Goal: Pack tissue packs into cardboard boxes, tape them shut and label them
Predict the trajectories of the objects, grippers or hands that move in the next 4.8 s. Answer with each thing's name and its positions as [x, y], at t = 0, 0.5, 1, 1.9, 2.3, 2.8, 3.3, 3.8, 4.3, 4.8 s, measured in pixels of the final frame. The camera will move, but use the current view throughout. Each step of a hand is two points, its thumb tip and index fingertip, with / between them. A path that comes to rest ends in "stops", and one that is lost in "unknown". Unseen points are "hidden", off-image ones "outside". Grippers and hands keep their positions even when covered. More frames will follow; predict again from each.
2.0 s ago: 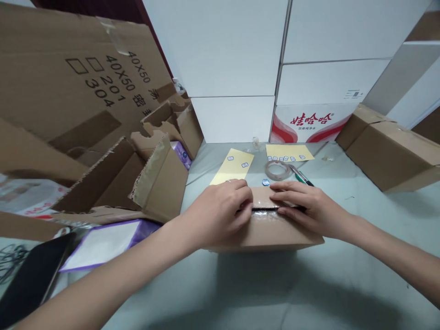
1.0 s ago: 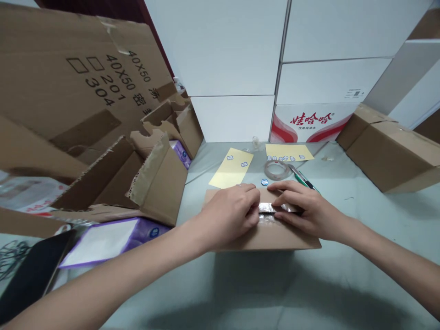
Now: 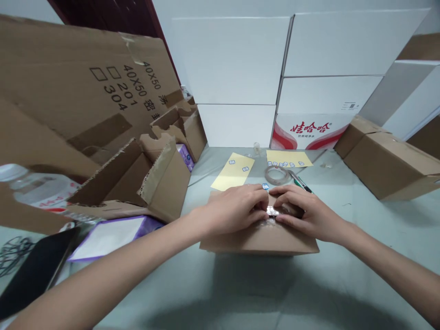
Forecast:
small brown cardboard box with tape marks: [261, 225] [263, 225] [263, 227] [254, 232] [264, 225] [262, 223] [260, 221] [254, 224] [250, 228] [250, 230]
scrap of clear tape: [271, 211] [271, 210] [247, 188] [251, 170] [264, 168] [257, 176] [258, 181] stops
left hand: [264, 213]/[263, 211] [261, 205]/[259, 210] [245, 187]/[244, 193] [252, 169]/[246, 178] [234, 213]/[240, 207] [228, 231]/[239, 222] [218, 225]/[229, 218] [231, 231]/[225, 224] [232, 234]/[224, 227] [233, 235]/[225, 229]
right hand: [278, 215]/[274, 210] [277, 215]/[285, 212] [286, 210]/[291, 217] [262, 186]/[259, 176] [265, 168]/[267, 172] [254, 180]/[255, 174] [269, 175]/[266, 177] [263, 221]/[268, 230] [270, 222]/[266, 239] [274, 224]/[266, 243]

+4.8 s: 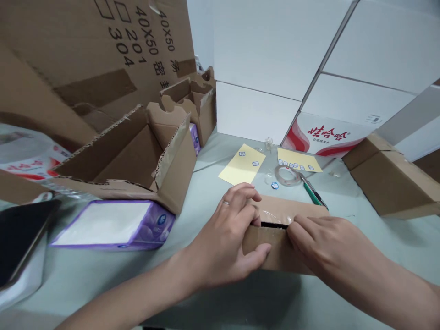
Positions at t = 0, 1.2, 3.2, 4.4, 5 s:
small brown cardboard box with tape marks: [278, 235] [282, 234] [276, 235] [316, 281] [316, 281]
roll of clear tape: [288, 174] [288, 174] [292, 174] [374, 268] [378, 247]
left hand: [262, 239]/[258, 232] [261, 238]/[257, 231] [266, 254]/[291, 211] [308, 221]/[286, 237] [298, 225]/[305, 243]
right hand: [311, 234]/[301, 254] [319, 241]/[310, 254] [289, 178]/[288, 177] [373, 269]/[353, 270] [378, 233]/[360, 240]

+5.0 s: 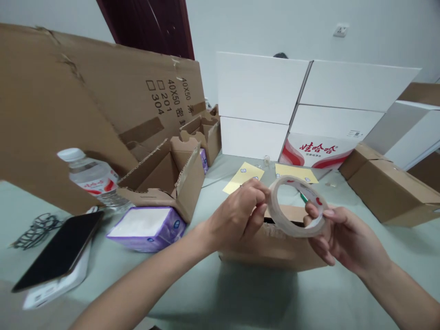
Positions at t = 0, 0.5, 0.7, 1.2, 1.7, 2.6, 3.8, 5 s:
small brown cardboard box with tape marks: [274, 243] [274, 243] [274, 243] [274, 243] [266, 237] [265, 237] [276, 239] [276, 239]
roll of clear tape: [297, 207] [301, 210] [299, 220] [296, 221] [297, 232] [278, 231] [280, 234] [291, 232]
green utility knife: [304, 197] [304, 197] [304, 197] [304, 197] [304, 197] [304, 197] [304, 197] [281, 203]
left hand: [264, 206]/[266, 214] [275, 206]/[265, 207] [270, 215]/[265, 214] [263, 210]/[267, 208] [258, 215]/[267, 208] [258, 213]/[259, 215] [262, 225]/[264, 217] [278, 226]/[279, 213]
right hand: [321, 212]/[315, 221] [315, 229]/[309, 225] [312, 236]/[302, 230] [314, 240]/[306, 236] [314, 236]/[323, 251] [286, 232]/[311, 245] [307, 195]/[309, 197] [292, 198]/[278, 193]

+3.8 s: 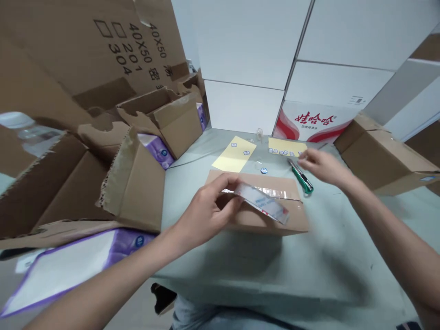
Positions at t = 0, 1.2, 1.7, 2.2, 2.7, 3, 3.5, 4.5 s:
small brown cardboard box with tape marks: [258, 204] [258, 204] [258, 204] [258, 204] [255, 206] [265, 205] [261, 204] [242, 240]
roll of clear tape: [261, 202] [272, 198] [265, 191] [247, 172] [237, 192] [241, 191] [289, 139] [281, 161]
green utility knife: [300, 177] [270, 165] [273, 183] [304, 182] [313, 178] [313, 178] [313, 178] [290, 175]
left hand: [242, 193]/[246, 186] [258, 193]/[260, 181] [252, 186]/[255, 183] [235, 161]/[234, 177] [230, 173]/[233, 184] [235, 169]/[234, 184] [258, 227]/[252, 172] [215, 243]/[228, 184]
right hand: [296, 166]/[299, 168] [278, 167]/[265, 163] [288, 172]/[273, 170] [300, 183]/[297, 179] [287, 211]/[274, 193] [296, 175]/[287, 155] [299, 138]/[295, 134] [280, 188]/[280, 183]

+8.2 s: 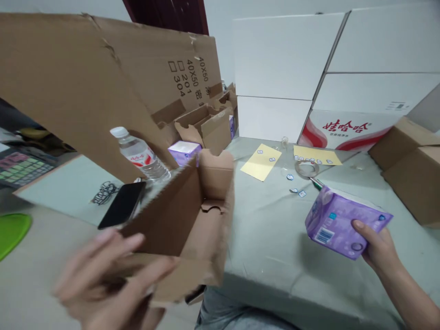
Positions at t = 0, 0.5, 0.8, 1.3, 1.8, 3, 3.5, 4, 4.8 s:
brown cardboard box with notched flaps: [186, 225] [284, 200] [295, 201] [309, 210] [328, 211] [320, 212] [310, 213] [318, 201] [310, 209]
purple tissue pack: [344, 223] [439, 225] [372, 214] [291, 201] [288, 210] stops
left hand: [170, 262]/[178, 259] [366, 263]/[375, 239] [276, 207]/[267, 174] [287, 239]/[290, 235] [303, 247]/[305, 241] [250, 194]/[251, 198] unknown
right hand: [348, 216]/[345, 209] outside unknown

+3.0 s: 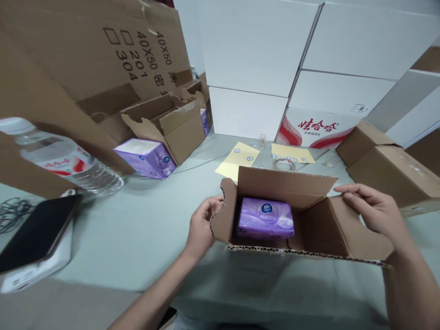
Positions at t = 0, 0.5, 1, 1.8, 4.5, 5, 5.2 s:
brown cardboard box with notched flaps: [299, 218] [289, 216] [294, 216] [288, 216] [274, 202] hidden hidden

